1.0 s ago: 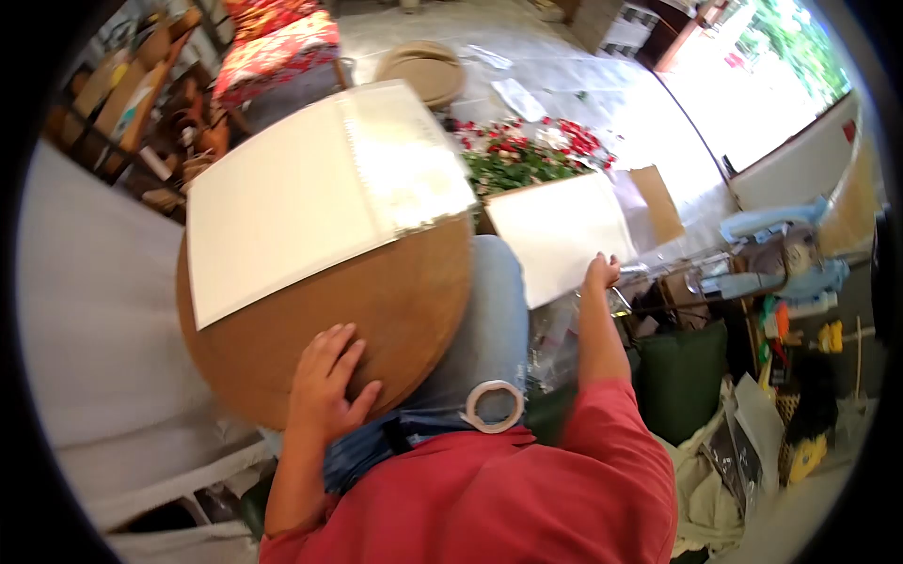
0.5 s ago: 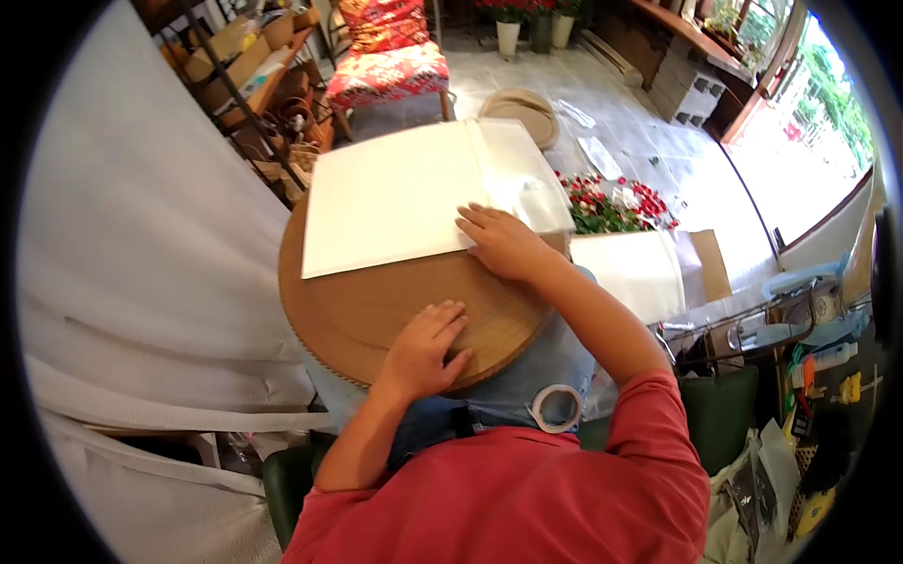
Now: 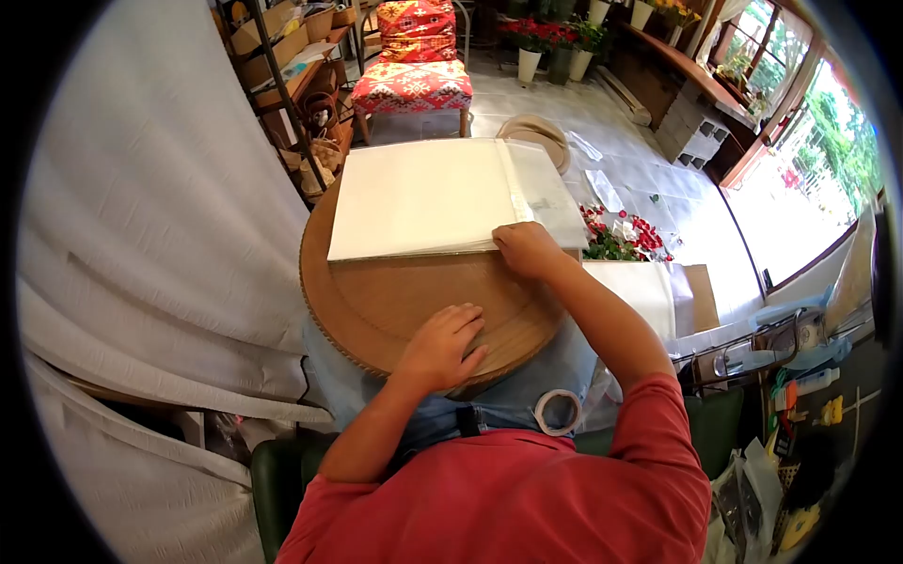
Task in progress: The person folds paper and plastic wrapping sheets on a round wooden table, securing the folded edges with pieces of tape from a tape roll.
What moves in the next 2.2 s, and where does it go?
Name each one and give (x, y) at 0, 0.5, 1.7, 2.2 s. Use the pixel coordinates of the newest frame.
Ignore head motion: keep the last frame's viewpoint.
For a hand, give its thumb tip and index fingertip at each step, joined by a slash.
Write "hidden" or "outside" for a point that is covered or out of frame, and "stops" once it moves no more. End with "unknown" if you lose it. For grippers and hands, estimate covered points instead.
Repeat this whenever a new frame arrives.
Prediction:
white paper sheet with clear plastic edge: (440, 196) (440, 192) (448, 187) (440, 240)
left hand: (482, 348)/(482, 322) (474, 333)/(472, 310) (473, 277)/(450, 240) (493, 368)/(492, 334)
right hand: (501, 245)/(502, 243) (498, 241)/(497, 237) (516, 225)/(517, 218) (514, 330)/(509, 316)

